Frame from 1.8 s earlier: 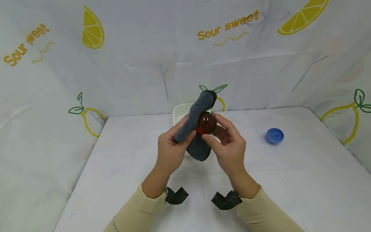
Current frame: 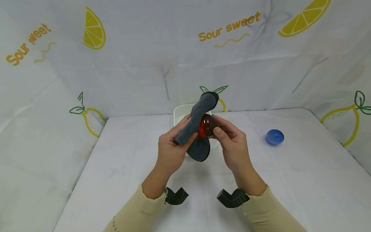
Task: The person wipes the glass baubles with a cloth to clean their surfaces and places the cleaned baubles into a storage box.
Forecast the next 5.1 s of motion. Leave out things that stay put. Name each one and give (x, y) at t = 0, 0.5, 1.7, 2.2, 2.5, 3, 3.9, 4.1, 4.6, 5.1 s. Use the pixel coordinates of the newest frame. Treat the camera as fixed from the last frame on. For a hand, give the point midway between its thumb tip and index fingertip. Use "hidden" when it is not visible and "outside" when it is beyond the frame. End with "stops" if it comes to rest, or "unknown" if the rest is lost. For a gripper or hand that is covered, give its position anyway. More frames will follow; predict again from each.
dark gray cloth: (195, 122) (195, 123) (194, 126) (196, 127) (197, 127) (194, 125) (195, 126) (196, 125) (199, 125) (202, 126)
right hand: (218, 122) (214, 126) (212, 131) (211, 131) (216, 127) (211, 129) (209, 131) (209, 130) (215, 127) (217, 128)

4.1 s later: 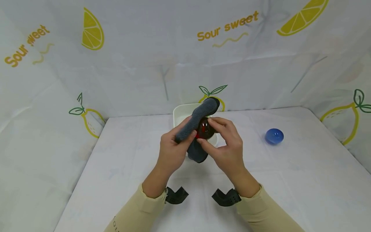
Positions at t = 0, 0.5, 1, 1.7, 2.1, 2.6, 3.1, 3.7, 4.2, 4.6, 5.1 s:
left hand: (200, 125) (203, 126) (206, 129) (196, 123) (199, 125) (201, 127) (197, 123) (200, 125) (203, 127) (198, 123) (198, 123)
right hand: (208, 130) (215, 127) (216, 128) (212, 128) (209, 130) (210, 130) (211, 129) (208, 129) (212, 127) (210, 128) (208, 131)

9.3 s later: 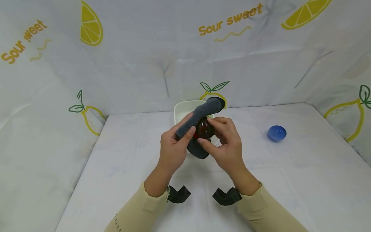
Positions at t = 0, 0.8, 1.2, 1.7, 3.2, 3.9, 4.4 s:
red glass bauble: (205, 128) (212, 123) (205, 122) (204, 123) (209, 124) stops
right hand: (208, 130) (217, 126) (212, 128) (212, 127) (214, 126) (213, 128) (218, 124)

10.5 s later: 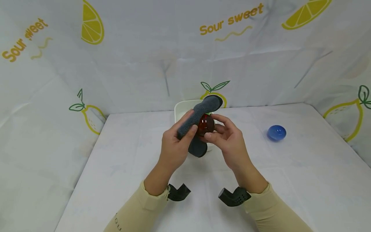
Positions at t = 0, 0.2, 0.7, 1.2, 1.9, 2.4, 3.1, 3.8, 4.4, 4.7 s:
red glass bauble: (205, 124) (208, 126) (208, 128) (206, 127) (208, 124) (208, 120) (212, 128) (206, 127) (211, 124) (210, 126)
left hand: (200, 119) (202, 120) (204, 122) (202, 120) (201, 120) (200, 119) (205, 122) (202, 120) (207, 123) (208, 124)

